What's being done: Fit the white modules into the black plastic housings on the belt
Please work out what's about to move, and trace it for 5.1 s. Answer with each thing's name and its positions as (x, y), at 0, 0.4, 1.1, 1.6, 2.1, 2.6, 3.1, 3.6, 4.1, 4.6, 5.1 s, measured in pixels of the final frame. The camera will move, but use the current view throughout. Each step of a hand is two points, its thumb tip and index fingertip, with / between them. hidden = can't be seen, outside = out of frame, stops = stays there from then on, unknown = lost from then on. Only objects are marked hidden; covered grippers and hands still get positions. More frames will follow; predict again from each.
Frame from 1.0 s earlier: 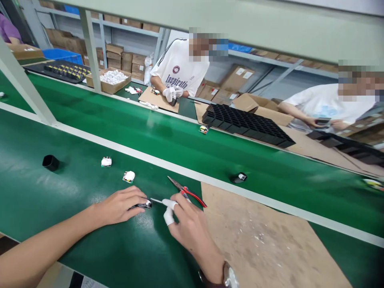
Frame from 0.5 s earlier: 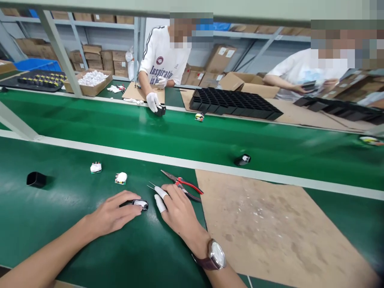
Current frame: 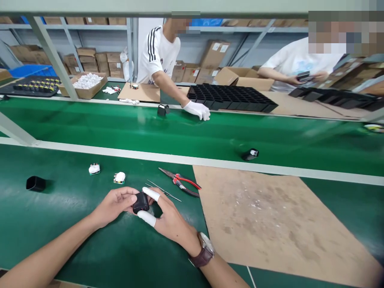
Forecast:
black housing with white module: (141, 202) (141, 206) (115, 145) (98, 145) stops
metal tweezers: (164, 190) (164, 190) (164, 190) (164, 190) (164, 190) (164, 190) (164, 190) (164, 190) (164, 190) (164, 190) (156, 185)
black plastic housing: (35, 184) (35, 184) (35, 184) (35, 184) (80, 185) (122, 194) (122, 192) (124, 199) (124, 201) (128, 203) (128, 196)
white module: (119, 178) (119, 178) (119, 178) (119, 178) (118, 178) (139, 189) (140, 190) (135, 199) (133, 200) (133, 200) (129, 193)
left hand: (137, 197)/(141, 197) (138, 206)/(144, 202) (115, 150)/(113, 147) (78, 155)/(74, 146) (86, 188)/(91, 173) (129, 202)/(133, 179) (125, 199)/(126, 175) (126, 204)/(130, 181) (129, 206)/(131, 182) (130, 208)/(133, 184) (129, 203)/(129, 179)
right hand: (142, 212)/(142, 189) (143, 209)/(140, 191) (165, 191)/(155, 180) (160, 191)/(153, 182) (120, 184)/(113, 173) (152, 196)/(137, 181) (146, 195)/(140, 182) (142, 205)/(135, 189) (142, 207)/(133, 190) (134, 211)/(130, 203) (168, 190)/(160, 186)

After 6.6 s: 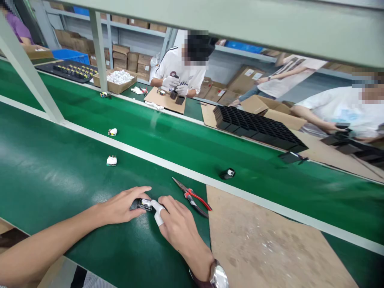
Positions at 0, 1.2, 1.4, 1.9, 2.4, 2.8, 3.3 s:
metal tweezers: (153, 202) (160, 198) (163, 194) (159, 193) (162, 190) stops
black plastic housing: (140, 205) (145, 204) (148, 205) (155, 201) (150, 200) (142, 183) (130, 135)
white module: (146, 203) (147, 202) (150, 203) (156, 199) (150, 199) hidden hidden
left hand: (143, 209)/(152, 188) (143, 210)/(153, 194) (144, 210)/(154, 205) (142, 210)/(152, 205) (144, 205)/(154, 205) (142, 179)/(138, 180) (134, 136)/(134, 128)
right hand: (164, 209)/(158, 216) (173, 204)/(164, 198) (174, 202)/(166, 195) (169, 202)/(162, 194) (172, 202)/(166, 199) (169, 202)/(164, 194) (169, 201)/(164, 190)

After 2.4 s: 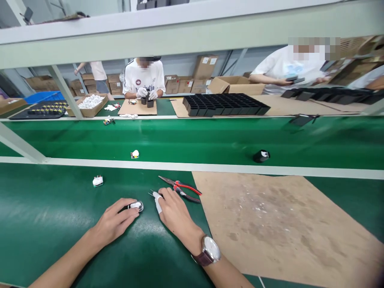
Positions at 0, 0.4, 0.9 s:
black plastic housing: (137, 207) (127, 194) (109, 152)
left hand: (134, 214)/(141, 210) (124, 190)/(123, 192) (112, 153)/(110, 146)
right hand: (162, 201)/(156, 201) (160, 203)/(153, 197) (160, 202)/(152, 193)

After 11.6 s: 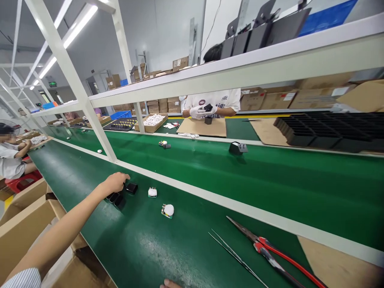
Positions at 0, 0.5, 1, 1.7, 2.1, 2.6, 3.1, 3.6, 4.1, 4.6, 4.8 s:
white module: (168, 210) (168, 210) (168, 210) (168, 210) (168, 210) (200, 232) (207, 243) (199, 248) (197, 248) (197, 250) (193, 245)
black plastic housing: (131, 188) (132, 189) (134, 193) (162, 222) (184, 229) (181, 225) (178, 232) (182, 235) (184, 239) (188, 244) (186, 241)
bunch of black plastic housings: (116, 198) (114, 189) stops
left hand: (120, 184)/(130, 180) (137, 187)/(139, 182) (132, 200)/(141, 188) (166, 232)/(172, 210) (186, 240)/(196, 216) (181, 237)/(187, 210) (184, 253)/(188, 215) (192, 251)/(190, 227) (194, 253)/(193, 232) (195, 254)/(197, 237) (196, 256)/(197, 235)

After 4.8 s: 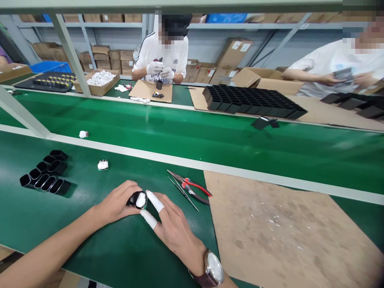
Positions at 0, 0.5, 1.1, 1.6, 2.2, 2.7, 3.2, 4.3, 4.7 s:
metal tweezers: (184, 194) (184, 194) (184, 194) (184, 194) (184, 194) (184, 194) (172, 184) (151, 204) (150, 204)
white module: (141, 200) (138, 199) (136, 199) (135, 202) (136, 201) (134, 203) (136, 203) (135, 207) (135, 207)
black plastic housing: (134, 200) (133, 200) (135, 204) (134, 205) (132, 201) (127, 202) (135, 206) (135, 209) (135, 209)
white module: (83, 134) (83, 134) (104, 139) (113, 155) (123, 173) stops
left hand: (142, 209)/(143, 192) (143, 212)/(144, 194) (112, 141)/(112, 136) (131, 181)/(135, 172) (137, 209)/(143, 186) (138, 213)/(144, 183) (138, 220)/(142, 194) (138, 223)/(142, 202) (138, 223)/(141, 204)
right hand: (149, 210)/(144, 194) (141, 209)/(138, 201) (144, 209)/(139, 194) (146, 211)/(136, 203) (150, 212)/(137, 196) (145, 213)/(131, 199) (177, 197)/(173, 182) (163, 221)/(153, 222) (162, 221)/(152, 224)

